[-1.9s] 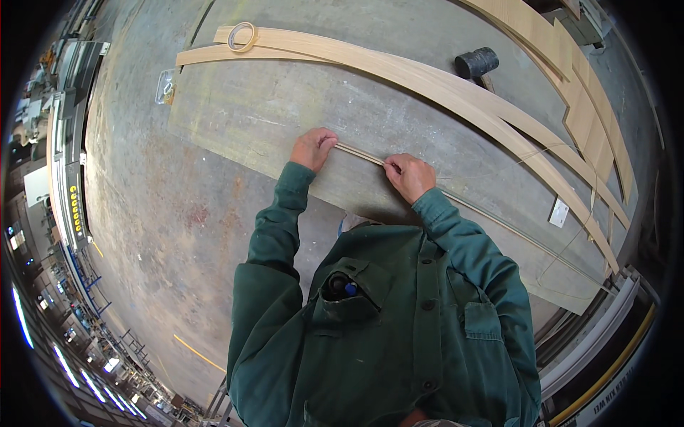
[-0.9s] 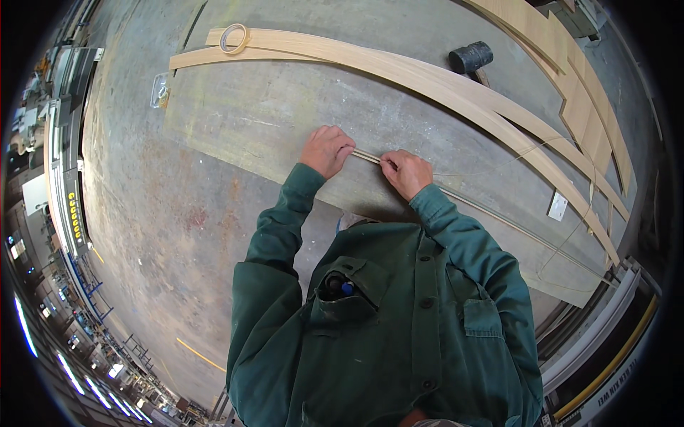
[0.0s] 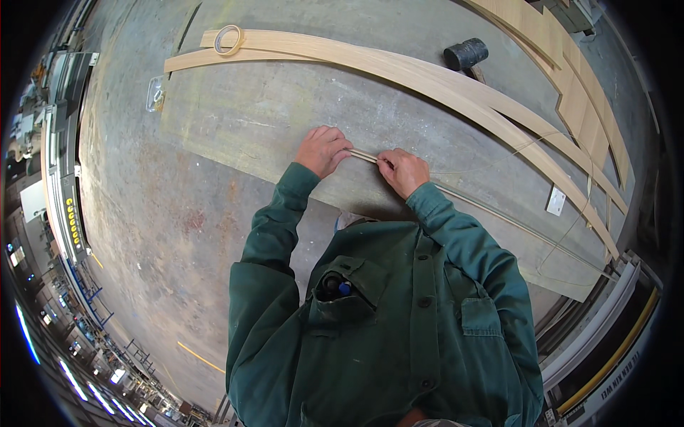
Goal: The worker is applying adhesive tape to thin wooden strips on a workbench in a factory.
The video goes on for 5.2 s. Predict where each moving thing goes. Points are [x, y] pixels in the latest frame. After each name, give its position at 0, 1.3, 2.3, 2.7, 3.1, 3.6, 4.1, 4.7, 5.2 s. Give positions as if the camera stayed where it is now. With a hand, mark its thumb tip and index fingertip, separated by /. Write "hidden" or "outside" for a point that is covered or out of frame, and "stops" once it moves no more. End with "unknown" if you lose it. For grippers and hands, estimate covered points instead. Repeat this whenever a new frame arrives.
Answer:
bundle of long thin wooden strips: [499, 216] [507, 217] [516, 218] stops
left hand: [348, 155]/[348, 147] [361, 159]/[363, 153] [384, 171]/[388, 163] [382, 171]/[386, 164] [382, 171]/[386, 164] [382, 170]/[385, 162] [391, 168]/[390, 164] [332, 146]/[330, 141] [418, 176]/[420, 169]
right hand: [382, 162]/[382, 161] [414, 176]/[415, 174] [437, 186]/[438, 184] stops

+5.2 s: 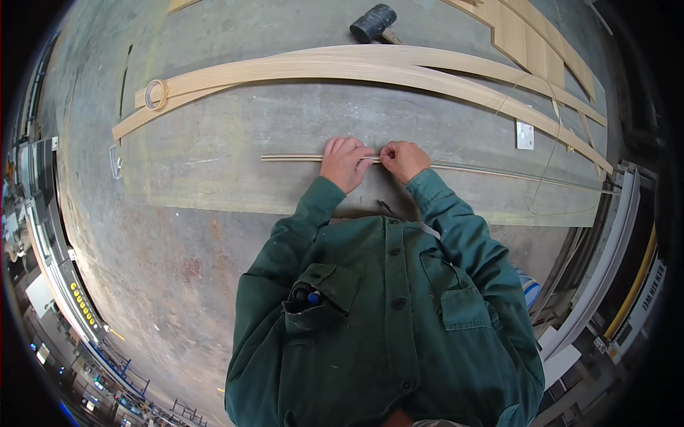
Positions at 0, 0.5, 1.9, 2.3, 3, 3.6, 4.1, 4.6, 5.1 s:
bundle of long thin wooden strips: [483, 171] [497, 173] [495, 173] [494, 174] [501, 173] stops
left hand: [365, 160]/[365, 152] [364, 160]/[363, 158] [371, 162]/[369, 158] [399, 163]/[398, 161] [436, 165]/[433, 164] [431, 165]/[431, 162] [442, 166]/[440, 164] stops
right hand: [384, 156]/[385, 157] [451, 163]/[452, 163] [446, 166]/[446, 166] [446, 165]/[447, 166] [457, 166]/[457, 166] [499, 173]/[500, 173] stops

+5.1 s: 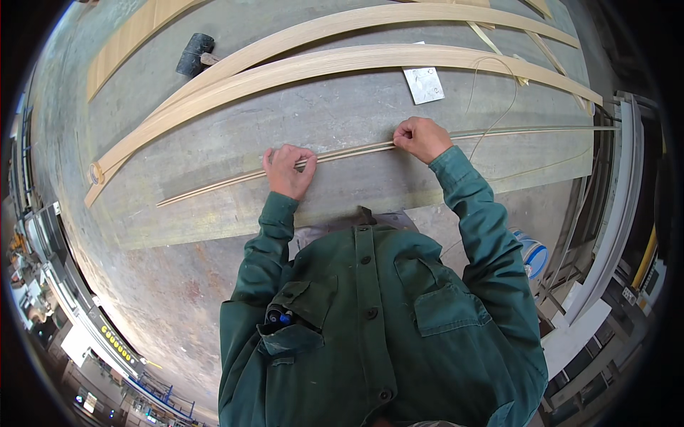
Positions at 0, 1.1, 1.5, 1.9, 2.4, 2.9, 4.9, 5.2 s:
left hand: [313, 160]/[310, 159] [326, 165]/[323, 156] [325, 163]/[320, 155] [324, 164]/[315, 156] [317, 164]/[307, 158] [316, 165]/[311, 158] [380, 147]/[383, 145] [379, 146]/[384, 144]
right hand: [398, 140]/[400, 141] [397, 143]/[399, 143] [397, 142]/[399, 142] [397, 142]/[399, 142] [397, 142]/[399, 141] [397, 141]/[399, 141] [436, 136]/[435, 135] [433, 137]/[432, 135]

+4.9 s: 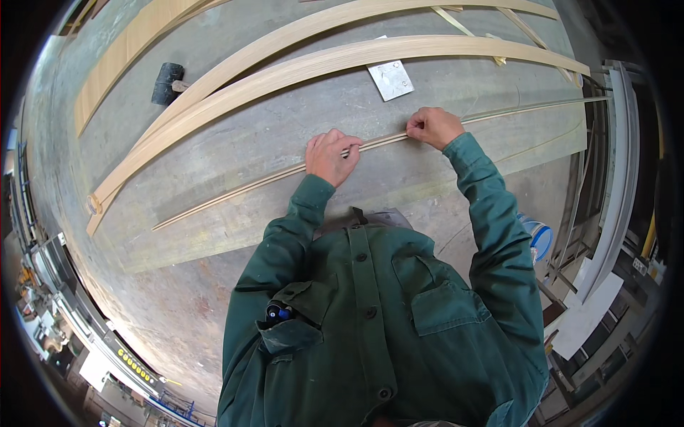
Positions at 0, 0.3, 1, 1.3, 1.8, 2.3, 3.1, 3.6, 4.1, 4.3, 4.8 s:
bundle of long thin wooden strips: [391, 139] [391, 139] [390, 139] [391, 139] [393, 139] [394, 140] [411, 135] [424, 130] stops
left hand: [355, 149]/[358, 147] [354, 148]/[359, 145] [354, 150]/[358, 145] [354, 150]/[358, 145] [377, 149]/[378, 141] [395, 141]/[393, 137] [384, 140]/[381, 137] [409, 136]/[405, 132] unknown
right hand: [413, 130]/[413, 129] [410, 131]/[410, 129] [408, 132]/[409, 130] [408, 131]/[409, 130] [409, 132]/[410, 131] [409, 131]/[410, 131] [458, 124]/[457, 123] [468, 120]/[468, 121] stops

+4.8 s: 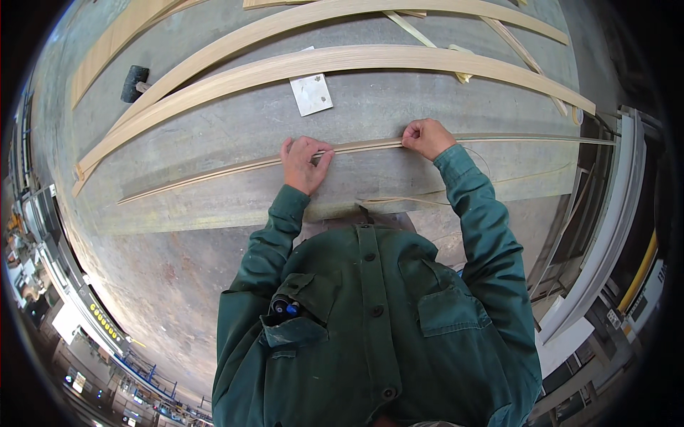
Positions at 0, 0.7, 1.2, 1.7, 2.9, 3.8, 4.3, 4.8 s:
left hand: [331, 154]/[327, 151] [335, 152]/[327, 151] [335, 156]/[327, 150] [336, 155]/[327, 150] [336, 150]/[335, 146] [353, 154]/[349, 144] [353, 155]/[348, 144] [344, 155]/[336, 147]

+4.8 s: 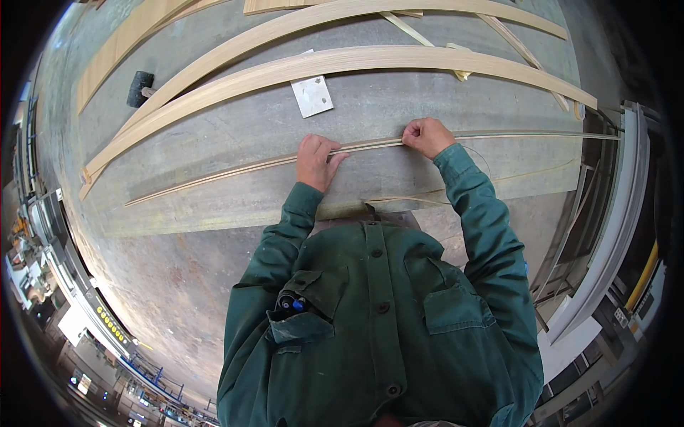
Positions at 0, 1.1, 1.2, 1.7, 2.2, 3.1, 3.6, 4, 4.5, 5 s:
left hand: [346, 155]/[338, 148] [333, 156]/[325, 150] [331, 156]/[323, 150] [360, 153]/[359, 146] [366, 152]/[364, 144] [377, 151]/[379, 142] [380, 149]/[384, 138] [388, 149]/[391, 140] [388, 148]/[393, 137] [401, 148]/[409, 140]

